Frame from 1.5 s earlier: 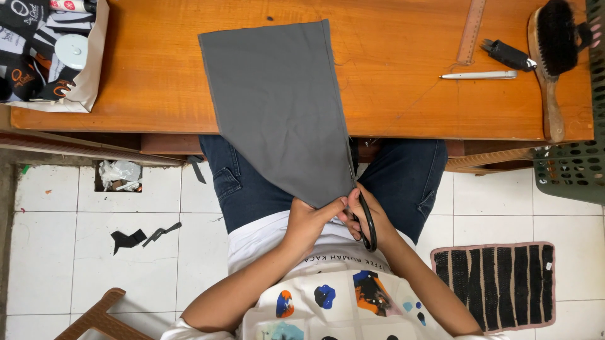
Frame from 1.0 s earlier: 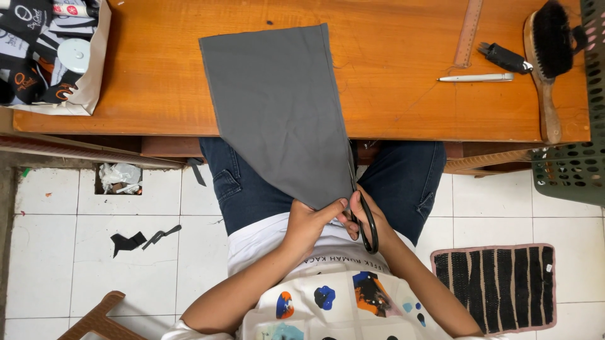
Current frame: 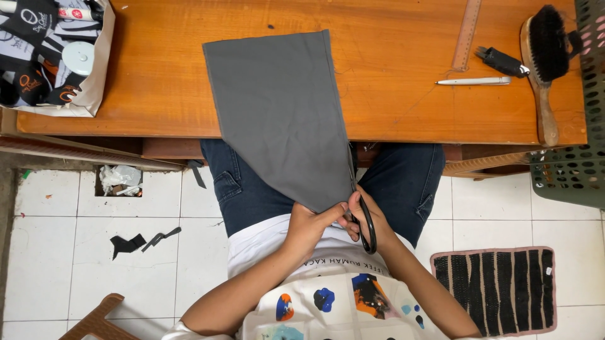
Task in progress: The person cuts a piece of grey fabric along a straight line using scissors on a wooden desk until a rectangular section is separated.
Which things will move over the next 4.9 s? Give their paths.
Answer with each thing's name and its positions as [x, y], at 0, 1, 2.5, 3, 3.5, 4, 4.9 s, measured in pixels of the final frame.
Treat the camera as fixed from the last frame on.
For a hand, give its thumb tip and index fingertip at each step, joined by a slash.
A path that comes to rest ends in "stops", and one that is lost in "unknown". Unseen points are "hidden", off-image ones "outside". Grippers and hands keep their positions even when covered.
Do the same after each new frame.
grey fabric piece: [285, 117] [284, 118] [282, 117] [289, 117] [287, 121] [291, 122] [298, 131]
black-handled scissors: [359, 199] [359, 204] [370, 193] [366, 191] [366, 193] [372, 190] [374, 187]
left hand: [349, 207]/[347, 209] [346, 202]/[347, 213] [328, 211]/[325, 201] [336, 213]/[332, 200] [329, 216]/[325, 202] [330, 213]/[326, 201] [339, 221]/[305, 236]
right hand: [355, 192]/[336, 183] [359, 203]/[338, 205] [355, 187]/[349, 191] [351, 181]/[348, 185] [352, 184]/[346, 183] [356, 181]/[347, 187] [358, 180]/[351, 186]

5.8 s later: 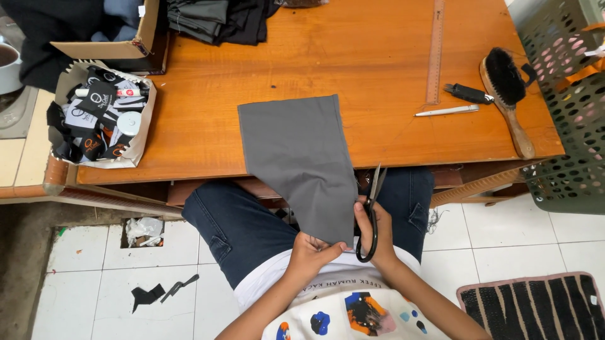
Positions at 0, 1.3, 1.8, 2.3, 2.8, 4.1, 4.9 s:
grey fabric piece: [300, 165] [294, 161] [294, 158] [297, 161] [299, 161] [266, 100] [263, 104]
black-handled scissors: [370, 209] [381, 219] [388, 221] [397, 213] [370, 195] [350, 233] [351, 182]
left hand: [346, 243]/[315, 257] [343, 241]/[336, 240] [312, 214]/[319, 203] [310, 215]/[327, 212] [323, 224]/[337, 226] [330, 167]/[317, 130] [309, 169]/[316, 139]
right hand: [357, 203]/[347, 202] [365, 216]/[361, 220] [372, 216]/[371, 219] [385, 204]/[380, 205] [351, 194]/[360, 200] [351, 256]/[342, 236] [360, 182]/[341, 189]

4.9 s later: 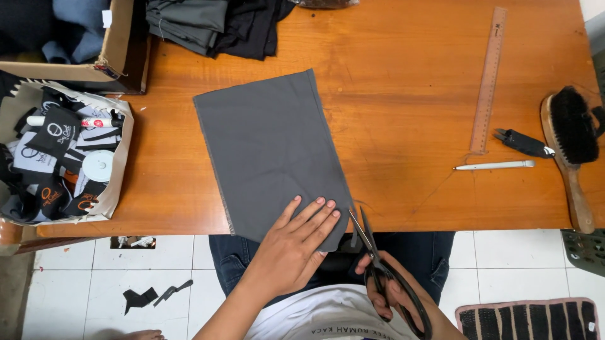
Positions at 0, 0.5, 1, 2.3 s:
grey fabric piece: [272, 161] [274, 159] [283, 173] [276, 161]
black-handled scissors: [376, 264] [376, 262] [371, 255] [366, 250]
left hand: [327, 251]/[338, 214] [329, 246]/[343, 212] [336, 273]/[353, 236] [323, 184]/[315, 152]
right hand: [389, 274]/[361, 264] [383, 272]/[355, 268] [369, 256]/[354, 238] [363, 255]/[350, 258]

